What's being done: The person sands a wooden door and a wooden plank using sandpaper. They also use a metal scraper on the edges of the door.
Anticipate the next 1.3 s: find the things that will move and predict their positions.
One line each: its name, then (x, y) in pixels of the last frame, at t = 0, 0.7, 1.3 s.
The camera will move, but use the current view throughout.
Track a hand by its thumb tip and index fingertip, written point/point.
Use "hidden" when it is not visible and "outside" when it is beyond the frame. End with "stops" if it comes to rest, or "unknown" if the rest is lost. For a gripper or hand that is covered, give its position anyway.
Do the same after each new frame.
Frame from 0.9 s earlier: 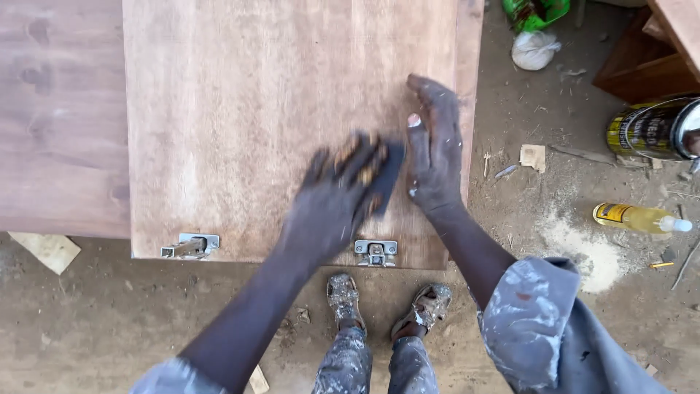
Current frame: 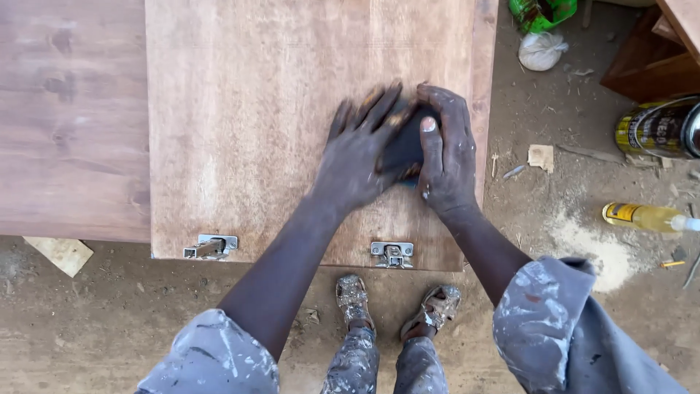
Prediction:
dark sandpaper piece: (405, 146) (365, 228) (335, 135)
left hand: (411, 179)/(411, 119) (352, 250)/(357, 220) (340, 137)/(324, 94)
right hand: (430, 118)/(418, 91) (419, 123)/(408, 96) (396, 127)/(396, 102)

